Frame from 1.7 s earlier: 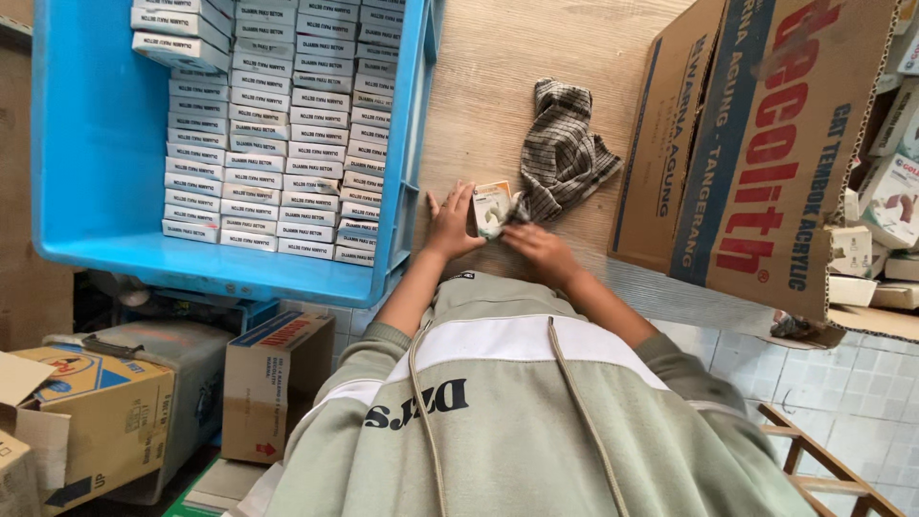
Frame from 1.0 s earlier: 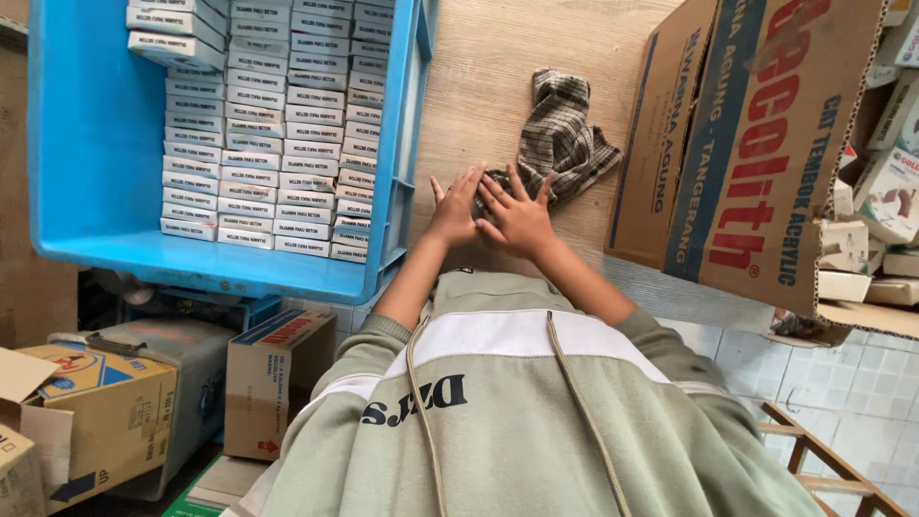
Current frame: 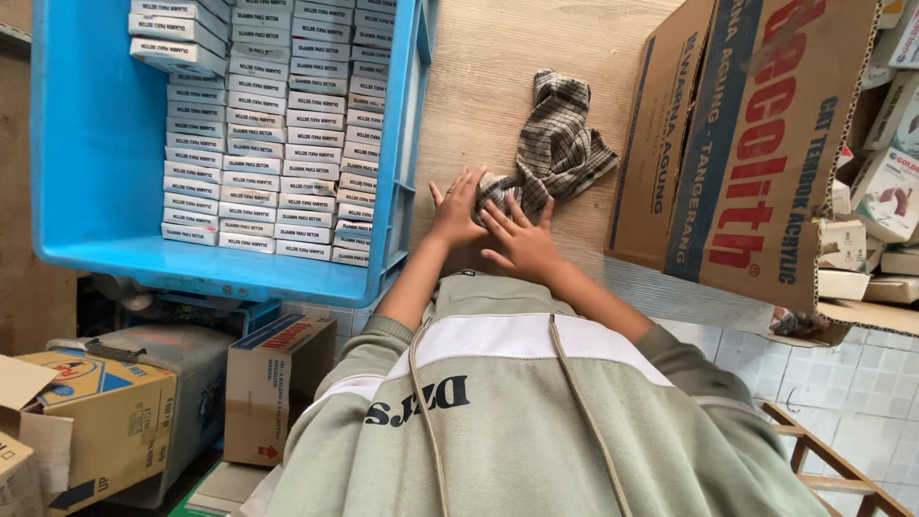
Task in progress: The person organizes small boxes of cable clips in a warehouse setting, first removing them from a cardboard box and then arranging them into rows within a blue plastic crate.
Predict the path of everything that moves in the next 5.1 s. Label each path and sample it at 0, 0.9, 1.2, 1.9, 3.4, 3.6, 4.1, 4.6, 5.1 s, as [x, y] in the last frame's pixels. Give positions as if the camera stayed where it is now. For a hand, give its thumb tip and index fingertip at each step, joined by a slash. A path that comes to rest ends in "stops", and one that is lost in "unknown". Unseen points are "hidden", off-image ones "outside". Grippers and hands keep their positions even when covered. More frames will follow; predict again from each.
small white and orange cable clip box: [484, 204] [489, 209] [477, 211] [484, 210] [160, 71] [162, 77] [164, 81] [163, 80] [169, 73]
left hand: [498, 237]/[495, 161] [484, 248]/[475, 180] [488, 246]/[476, 178] [486, 247]/[475, 181] [137, 63]/[129, 80] [157, 55]/[140, 68] [171, 87]/[108, 68] [185, 90]/[104, 46] [318, 64]/outside
right hand: [472, 255]/[470, 209] [510, 225]/[499, 211] [460, 238]/[466, 183] [494, 262]/[481, 227] [151, 83]/[143, 50] [161, 83]/[139, 60] [202, 125]/[135, 65] [201, 123]/[139, 47] [310, 78]/[257, 25]

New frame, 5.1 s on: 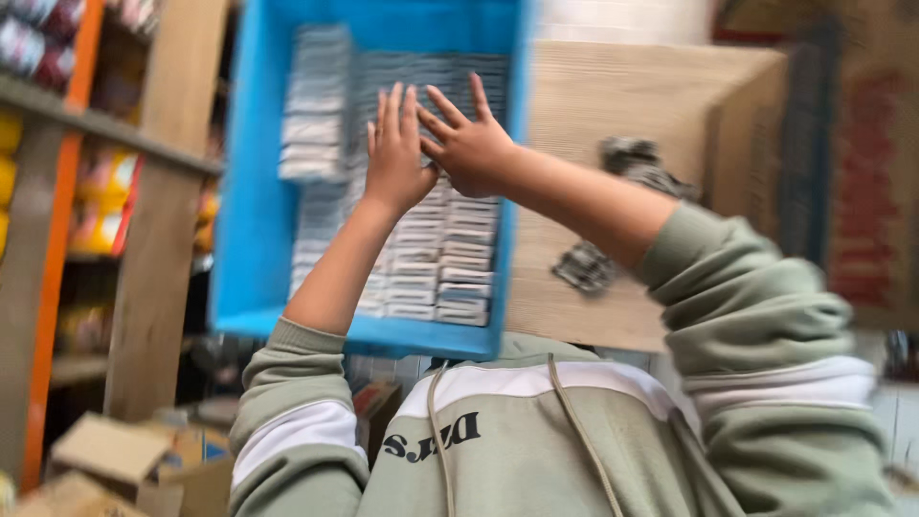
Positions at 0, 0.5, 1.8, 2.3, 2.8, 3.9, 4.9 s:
dark plaid cloth: [632, 172] [632, 172] [632, 172] [632, 172] [632, 172] [626, 200] [621, 206]
small white and red cable clip box: hidden hidden outside outside [615, 260] [555, 276] [553, 270]
left hand: [446, 156]/[418, 77] outside [906, 125]/outside outside [598, 301]/[602, 223] [565, 301]/[555, 241] [561, 304]/[551, 245]
right hand: [440, 167]/[402, 133] outside outside outside [724, 270]/[699, 216] [542, 292]/[544, 246] [556, 323]/[540, 287]

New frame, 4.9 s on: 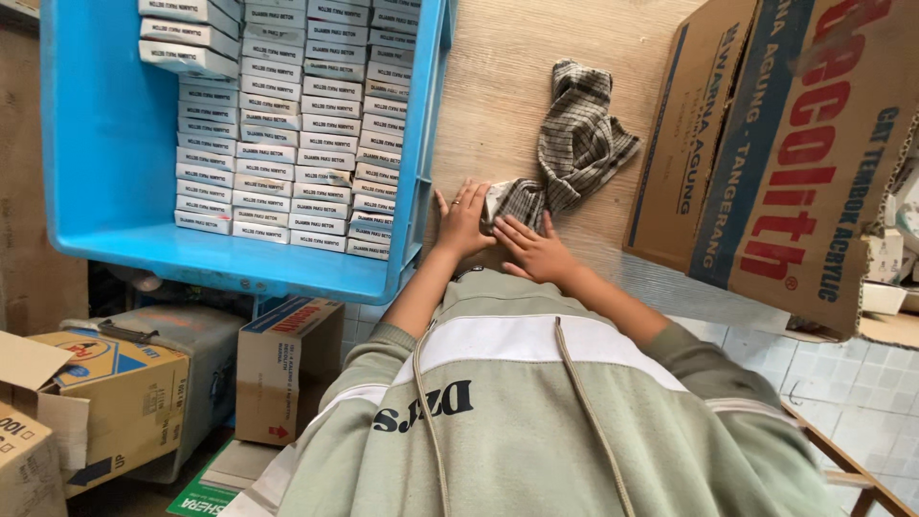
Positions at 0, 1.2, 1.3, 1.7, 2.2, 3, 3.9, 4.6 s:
left hand: [500, 244]/[496, 177] [503, 246]/[496, 175] [503, 246]/[496, 175] [506, 242]/[504, 172] [506, 242]/[506, 171] [505, 242]/[506, 170] [508, 242]/[506, 170] [518, 238]/[520, 164]
right hand: [490, 264]/[479, 223] [497, 239]/[485, 200] [502, 248]/[492, 208] [499, 241]/[496, 199] [499, 245]/[491, 205] [494, 229]/[491, 183] [515, 229]/[493, 186] [499, 239]/[495, 200]

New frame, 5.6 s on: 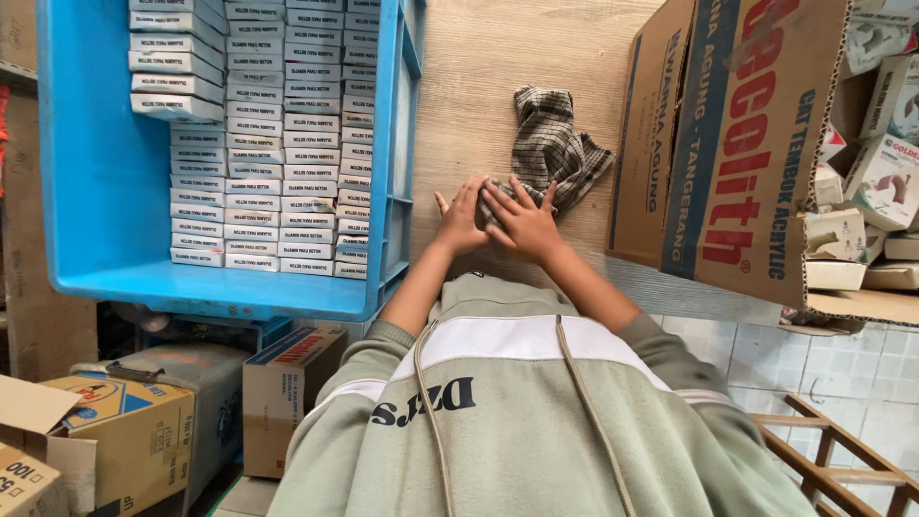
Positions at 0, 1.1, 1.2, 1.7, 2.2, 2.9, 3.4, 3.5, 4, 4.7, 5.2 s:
left hand: [506, 242]/[496, 171] [497, 252]/[482, 184] [498, 252]/[481, 184] [492, 253]/[483, 185] [492, 251]/[484, 182] [496, 252]/[483, 183] [494, 252]/[482, 183] [496, 251]/[482, 183] [493, 252]/[481, 181] [493, 236]/[492, 169] [497, 241]/[487, 167]
right hand: [480, 230]/[472, 192] [473, 251]/[477, 202] [476, 256]/[483, 208] [471, 260]/[471, 220] [478, 261]/[479, 223] [464, 257]/[461, 209] [468, 242]/[464, 196] [473, 240]/[476, 192] [494, 242]/[476, 204] [474, 250]/[467, 215] [468, 257]/[466, 210]

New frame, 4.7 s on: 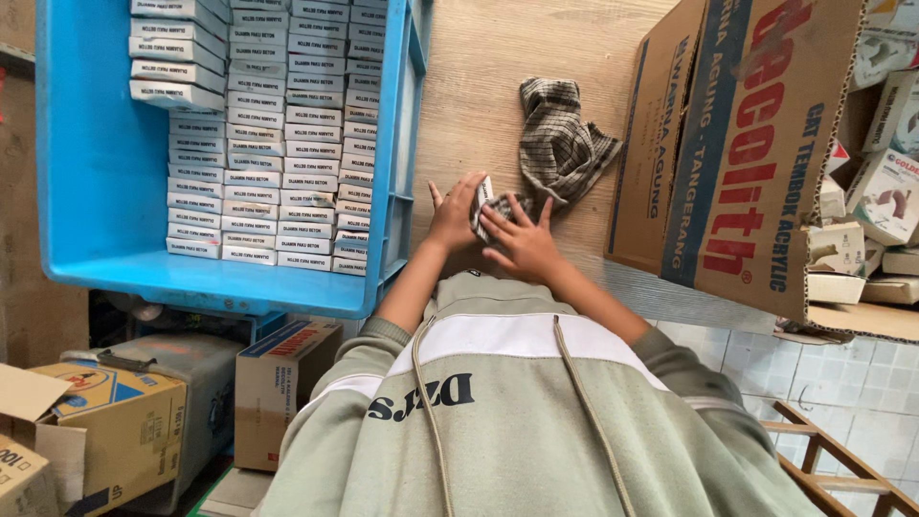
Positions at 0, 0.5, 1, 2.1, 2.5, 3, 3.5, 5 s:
dark plaid cloth: [561, 144] [556, 143] [553, 146] [549, 147] [545, 148] [558, 164] [526, 161] [526, 161]
small white and red cable clip box: [482, 204] [480, 202] [482, 202] [469, 208] [463, 210] [468, 206] [493, 160] [148, 124]
left hand: [494, 234]/[494, 166] [498, 239]/[490, 165] [493, 236]/[490, 163] [478, 251]/[466, 172] [479, 251]/[463, 170] [488, 238]/[453, 177] [498, 225]/[439, 162] [166, 146]/[123, 95]
right hand: [474, 249]/[469, 213] [468, 255]/[467, 208] [489, 237]/[476, 228] [452, 268]/[438, 223] [449, 263]/[439, 222] [499, 238]/[504, 208] [514, 215]/[554, 154] [162, 163]/[127, 114]

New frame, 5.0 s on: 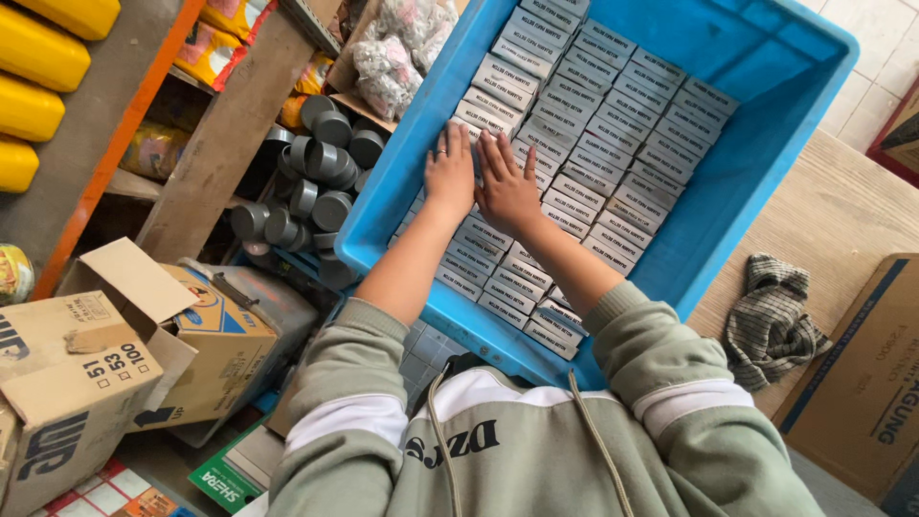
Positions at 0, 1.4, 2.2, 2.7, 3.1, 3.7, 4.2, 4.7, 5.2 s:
small white and red cable clip box: [472, 141] [477, 158] [481, 144] [479, 139] [477, 140] [476, 137] [476, 138] [489, 124] [498, 86]
left hand: [467, 161]/[469, 109] [471, 207]/[460, 121] [501, 180]/[457, 120] [480, 165]/[474, 124] [478, 157]/[458, 110] [466, 166]/[465, 122] [459, 178]/[482, 121] [487, 153]/[498, 99] [513, 104]/[522, 54]
right hand: [465, 178]/[467, 128] [472, 189]/[470, 190] [488, 170]/[509, 152] [484, 168]/[502, 156] [476, 166]/[492, 167] [481, 157]/[491, 132] [499, 180]/[468, 137] [481, 164]/[488, 104] [484, 115]/[497, 61]

